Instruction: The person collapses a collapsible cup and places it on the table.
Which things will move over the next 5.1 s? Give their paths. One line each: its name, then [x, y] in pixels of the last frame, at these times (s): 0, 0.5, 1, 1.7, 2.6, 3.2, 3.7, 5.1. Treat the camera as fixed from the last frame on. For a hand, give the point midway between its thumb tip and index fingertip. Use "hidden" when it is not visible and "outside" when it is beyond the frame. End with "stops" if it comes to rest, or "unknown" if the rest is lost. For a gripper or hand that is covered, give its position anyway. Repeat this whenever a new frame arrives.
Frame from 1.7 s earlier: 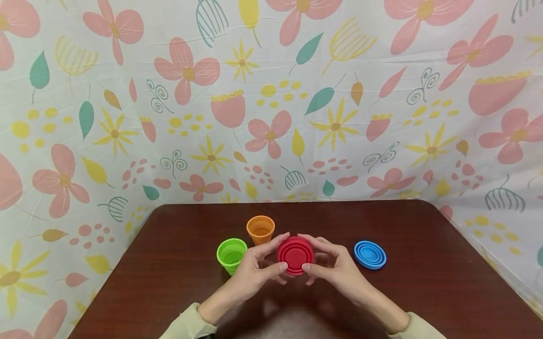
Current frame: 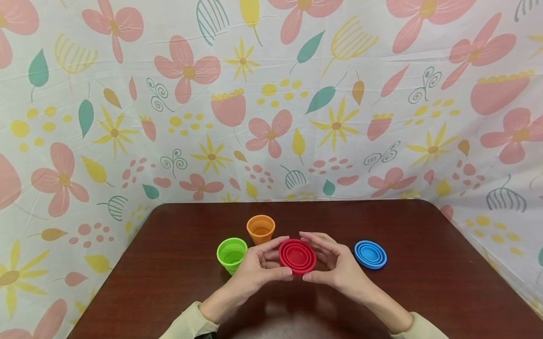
red collapsible cup: [297, 257] [297, 256] [299, 257] [303, 254] [315, 244] [321, 235] stops
left hand: [301, 254] [301, 254] [303, 255] [306, 254] [311, 244] [316, 242] [317, 240] [321, 235]
right hand: [310, 253] [309, 254] [308, 255] [311, 255] [324, 242] [330, 234] stops

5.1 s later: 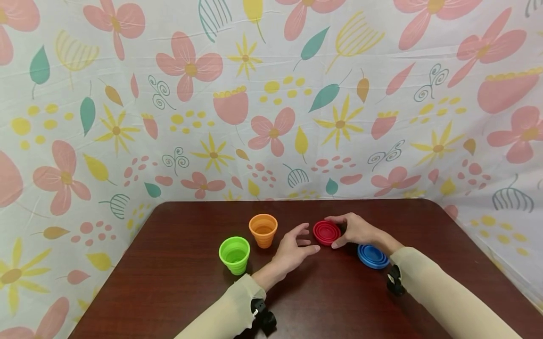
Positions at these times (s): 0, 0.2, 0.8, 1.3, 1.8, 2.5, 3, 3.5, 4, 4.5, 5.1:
left hand: [324, 235] [324, 235] [325, 236] [326, 236] [326, 251] [310, 270] [289, 271] [250, 256] [231, 248] [232, 249] [236, 251]
right hand: [336, 231] [337, 231] [338, 231] [338, 230] [332, 248] [320, 267] [298, 269] [273, 265] [261, 262] [255, 259] [253, 256]

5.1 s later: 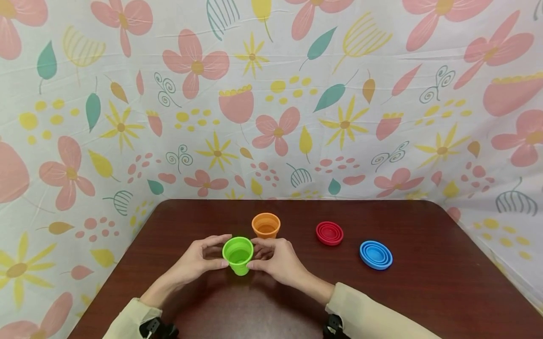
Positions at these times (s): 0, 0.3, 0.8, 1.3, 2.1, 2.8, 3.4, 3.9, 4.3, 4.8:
green collapsible cup: [238, 255] [239, 258] [242, 259] [243, 261] [276, 268] [293, 265] stops
left hand: [239, 249] [240, 252] [243, 254] [246, 256] [279, 261] [295, 259] [296, 258] [298, 253] stops
right hand: [256, 254] [256, 256] [257, 255] [260, 257] [294, 264] [310, 261] [310, 259] [314, 252] stops

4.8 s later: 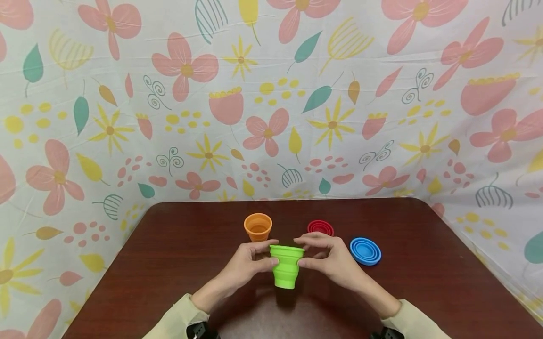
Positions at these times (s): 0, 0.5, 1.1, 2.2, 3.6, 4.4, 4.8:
green collapsible cup: [287, 265] [288, 261] [290, 256] [288, 250] [291, 257] [291, 260] [289, 255]

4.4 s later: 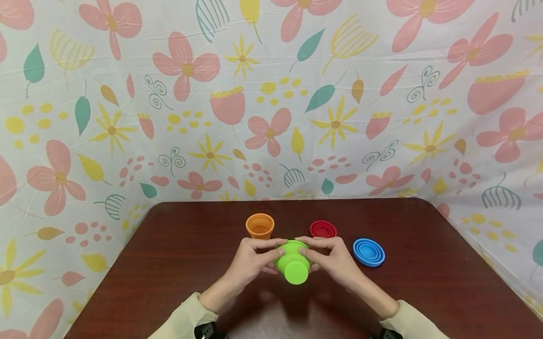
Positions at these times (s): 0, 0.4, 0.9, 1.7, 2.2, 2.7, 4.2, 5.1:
green collapsible cup: [294, 262] [291, 257] [289, 254] [289, 252] stops

